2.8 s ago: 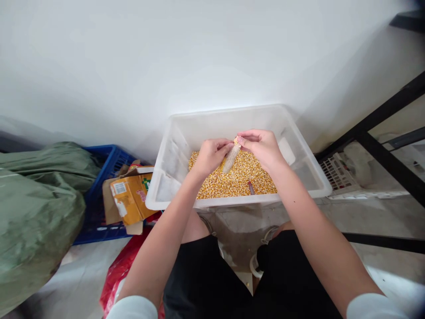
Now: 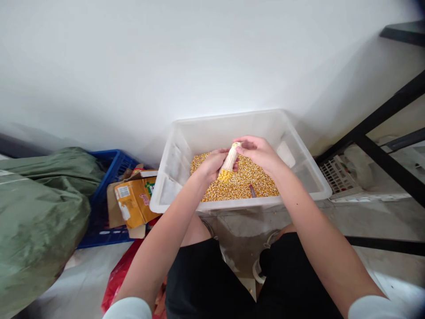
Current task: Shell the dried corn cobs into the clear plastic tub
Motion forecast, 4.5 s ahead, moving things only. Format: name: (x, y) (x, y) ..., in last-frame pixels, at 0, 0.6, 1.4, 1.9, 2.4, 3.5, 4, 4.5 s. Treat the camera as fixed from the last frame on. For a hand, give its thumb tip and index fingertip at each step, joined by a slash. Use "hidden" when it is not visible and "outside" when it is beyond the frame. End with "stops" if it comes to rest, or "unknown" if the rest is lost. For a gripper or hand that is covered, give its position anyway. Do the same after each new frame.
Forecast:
partly shelled corn cob: (230, 161) (231, 144) (238, 165) (235, 163) (235, 168) stops
right hand: (236, 148)/(234, 142) (243, 140)/(243, 144) (230, 143)/(222, 155) (228, 144)/(223, 159) (228, 143)/(221, 150) (229, 147)/(223, 155) (227, 146)/(221, 154) (226, 148)/(221, 156)

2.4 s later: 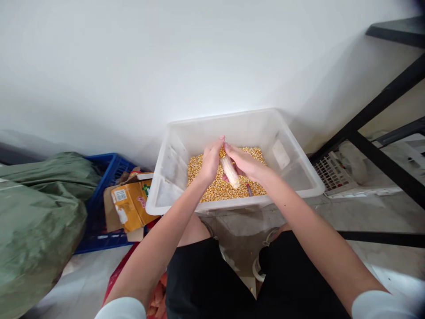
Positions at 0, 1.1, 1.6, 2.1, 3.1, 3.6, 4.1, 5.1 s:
right hand: (221, 144)/(215, 150) (223, 147)/(217, 155) (221, 146)/(216, 155) (219, 148)/(216, 156) (223, 148)/(221, 163) (217, 149)/(219, 161) (221, 149)/(217, 158) (221, 153)/(223, 163)

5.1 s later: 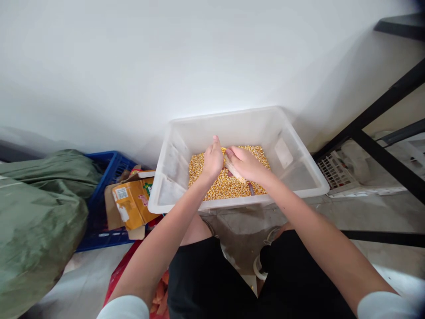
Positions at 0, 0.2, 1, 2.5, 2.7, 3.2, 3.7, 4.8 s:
right hand: (224, 151)/(226, 161) (226, 148)/(228, 161) (226, 154)/(225, 160) (224, 156)/(217, 153) (224, 156)/(217, 155) (228, 147)/(224, 157) (222, 156)/(223, 160) (223, 162)/(234, 167)

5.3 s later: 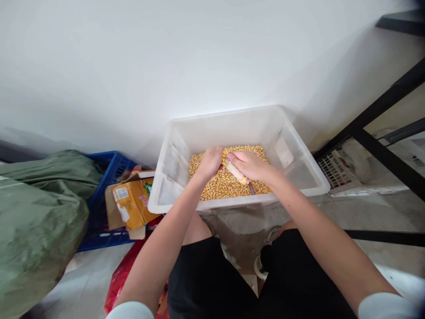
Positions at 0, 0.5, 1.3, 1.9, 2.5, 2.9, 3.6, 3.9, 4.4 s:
partly shelled corn cob: (236, 169) (238, 161) (242, 154) (237, 157) (238, 157) (239, 157) (237, 160) stops
left hand: (223, 146)/(223, 158) (240, 141)/(238, 139) (238, 142)/(241, 134) (239, 140)/(242, 137) (232, 139)/(240, 141) (235, 139)/(241, 140) (236, 142)/(237, 143) (235, 142)/(239, 140) (238, 141)/(241, 145)
right hand: (226, 154)/(234, 167) (239, 130)/(226, 148) (245, 126)/(234, 141) (239, 130)/(227, 138) (238, 131)/(226, 140) (239, 130)/(228, 140) (236, 137)/(229, 141) (235, 138)/(232, 140) (237, 133)/(231, 137)

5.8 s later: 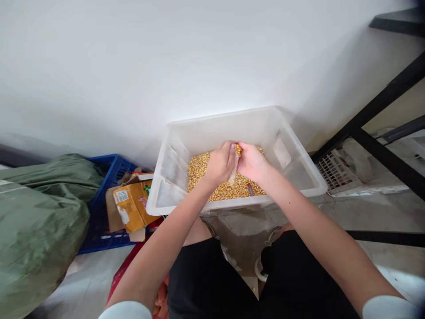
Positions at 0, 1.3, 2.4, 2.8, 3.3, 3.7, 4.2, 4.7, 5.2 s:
partly shelled corn cob: (234, 164) (244, 163) (244, 162) (244, 162) (245, 161) (241, 165) stops
left hand: (235, 146)/(239, 146) (240, 150)/(245, 143) (239, 150)/(241, 146) (239, 148)/(240, 147) (239, 154)/(240, 147) (239, 145)/(234, 150) (240, 150)/(236, 154) stops

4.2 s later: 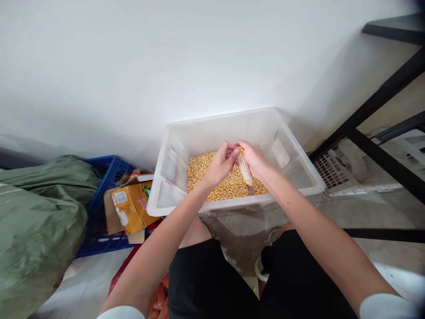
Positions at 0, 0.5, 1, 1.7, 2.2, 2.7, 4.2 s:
left hand: (242, 150)/(237, 154) (239, 148)/(237, 155) (240, 147)/(237, 153) (237, 151)/(237, 155) (232, 157)/(233, 152) (235, 158)/(234, 155) (233, 149)/(238, 137)
right hand: (238, 141)/(235, 147) (238, 140)/(233, 147) (237, 140)/(233, 148) (238, 140)/(235, 151) (237, 141)/(235, 153) (236, 141)/(236, 155) (238, 131)/(234, 153)

